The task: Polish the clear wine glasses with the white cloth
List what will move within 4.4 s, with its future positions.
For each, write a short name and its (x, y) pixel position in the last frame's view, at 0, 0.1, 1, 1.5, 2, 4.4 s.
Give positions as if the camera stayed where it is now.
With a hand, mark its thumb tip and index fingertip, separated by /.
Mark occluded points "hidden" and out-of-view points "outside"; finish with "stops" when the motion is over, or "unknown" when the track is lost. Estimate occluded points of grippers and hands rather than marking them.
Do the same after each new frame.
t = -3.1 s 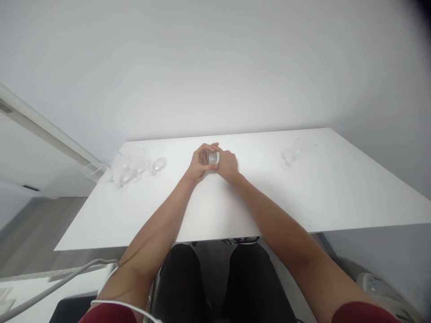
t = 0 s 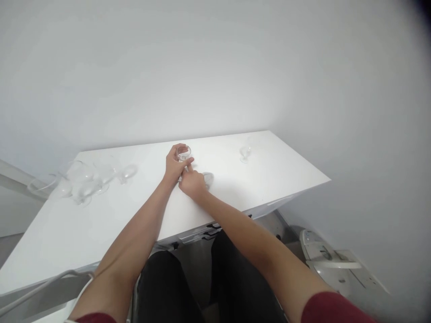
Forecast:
white cloth: (205, 179) (207, 179) (208, 182) (211, 183) (249, 182) (195, 158)
clear wine glass: (185, 157) (184, 156) (187, 154) (189, 154) (236, 154) (236, 152)
clear wine glass: (111, 170) (111, 170) (111, 170) (111, 170) (111, 170) (181, 149)
left hand: (195, 159)/(185, 146) (195, 159)/(185, 146) (195, 158)/(187, 144) (190, 153)/(184, 143) (185, 150)/(188, 149) (146, 147)/(173, 143)
right hand: (183, 178)/(182, 169) (183, 179)/(183, 168) (183, 178)/(184, 167) (184, 181)/(188, 166) (228, 179)/(230, 165) (195, 140)/(191, 149)

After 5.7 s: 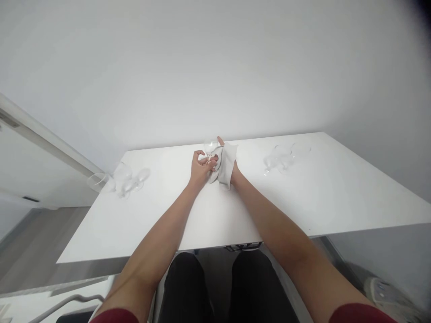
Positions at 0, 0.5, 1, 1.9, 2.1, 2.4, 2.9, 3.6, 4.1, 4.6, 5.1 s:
white cloth: (226, 162) (220, 164) (208, 163) (216, 162) (218, 158) (220, 156) (215, 164) (216, 165) stops
clear wine glass: (211, 153) (191, 153) (173, 155) (203, 152) (208, 154) (212, 155) (207, 162) stops
left hand: (217, 160)/(204, 157) (200, 153)/(190, 156) (185, 155)/(177, 159) (202, 153)/(200, 159) (202, 153)/(203, 165) (206, 155)/(207, 167) (185, 152)/(193, 163) (193, 156)/(192, 165) stops
right hand: (219, 144)/(212, 143) (238, 143)/(219, 149) (223, 148)/(224, 139) (221, 156)/(224, 159) (226, 151)/(229, 156) (227, 148)/(230, 152) (214, 163)/(214, 150) (214, 156)/(215, 155) (216, 154)/(215, 157) unknown

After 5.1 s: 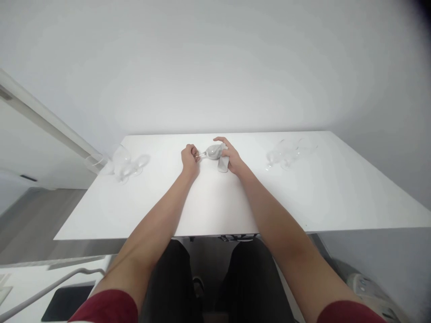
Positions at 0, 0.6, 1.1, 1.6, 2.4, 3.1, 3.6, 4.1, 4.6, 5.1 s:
white cloth: (220, 156) (223, 155) (221, 156) (221, 156) (225, 152) (227, 146) (222, 149) (226, 148) (220, 151) (223, 154)
clear wine glass: (211, 153) (209, 152) (209, 152) (211, 152) (217, 149) (221, 143) (222, 144) (224, 147) (219, 147) (219, 149)
left hand: (195, 145)/(192, 154) (189, 142)/(187, 153) (191, 142)/(189, 153) (197, 144)/(193, 156) (205, 147)/(203, 151) (216, 149)/(215, 148) (221, 153)/(220, 159) (223, 157)/(219, 164) (222, 155)/(219, 160) (207, 144)/(206, 142)
right hand: (221, 154)/(215, 141) (230, 140)/(215, 137) (228, 137)/(213, 140) (223, 141)/(214, 141) (224, 146)/(226, 132) (241, 133)/(236, 138) (229, 136)/(221, 145) (231, 138)/(226, 140) (223, 139)/(219, 147) (223, 138)/(221, 145)

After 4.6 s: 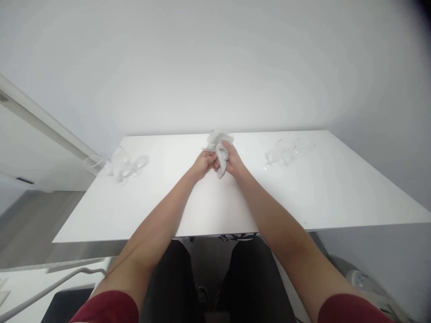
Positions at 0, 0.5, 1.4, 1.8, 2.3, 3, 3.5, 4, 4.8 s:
white cloth: (220, 151) (222, 154) (210, 159) (220, 149) (224, 155) (218, 153) (219, 154) (220, 159) (224, 155)
clear wine glass: (218, 147) (218, 149) (207, 148) (205, 148) (212, 150) (208, 148) (209, 148) (207, 151) (205, 148)
left hand: (222, 155)/(219, 160) (206, 144)/(206, 142) (204, 140)/(204, 135) (200, 138)/(195, 135) (214, 151)/(205, 138) (208, 145)/(203, 139) (212, 153)/(205, 139) (213, 158)/(207, 142) (206, 147)/(198, 137)
right hand: (222, 140)/(218, 147) (222, 138)/(220, 145) (201, 155)/(205, 151) (227, 137)/(222, 141) (224, 139)/(223, 145) (220, 141)/(222, 146) (221, 140)/(221, 147) (217, 142)/(218, 148) (233, 138)/(230, 143)

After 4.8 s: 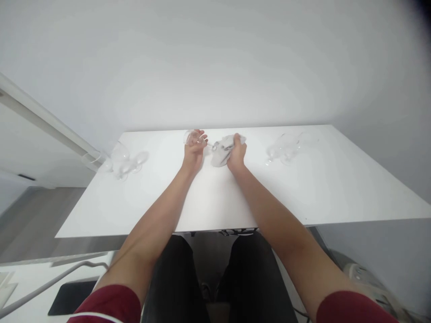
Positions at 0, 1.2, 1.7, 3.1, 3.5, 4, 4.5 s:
white cloth: (224, 150) (220, 180) (292, 196) (268, 196) (203, 190) (146, 179) (208, 156)
clear wine glass: (205, 144) (222, 153) (302, 167) (298, 160) stops
clear wine glass: (121, 158) (121, 158) (121, 158) (121, 158) (121, 158) (119, 159) (206, 137)
left hand: (206, 142)/(198, 132) (206, 139)/(203, 128) (204, 136)/(203, 153) (201, 136)/(194, 151) (190, 136)/(187, 150) (189, 137)/(187, 152) (181, 135)/(194, 135)
right hand: (234, 133)/(231, 137) (224, 177)/(217, 166) (293, 193)/(286, 180) (268, 197)/(273, 190) (202, 191)/(198, 176) (125, 161)/(119, 152) (211, 136)/(214, 138)

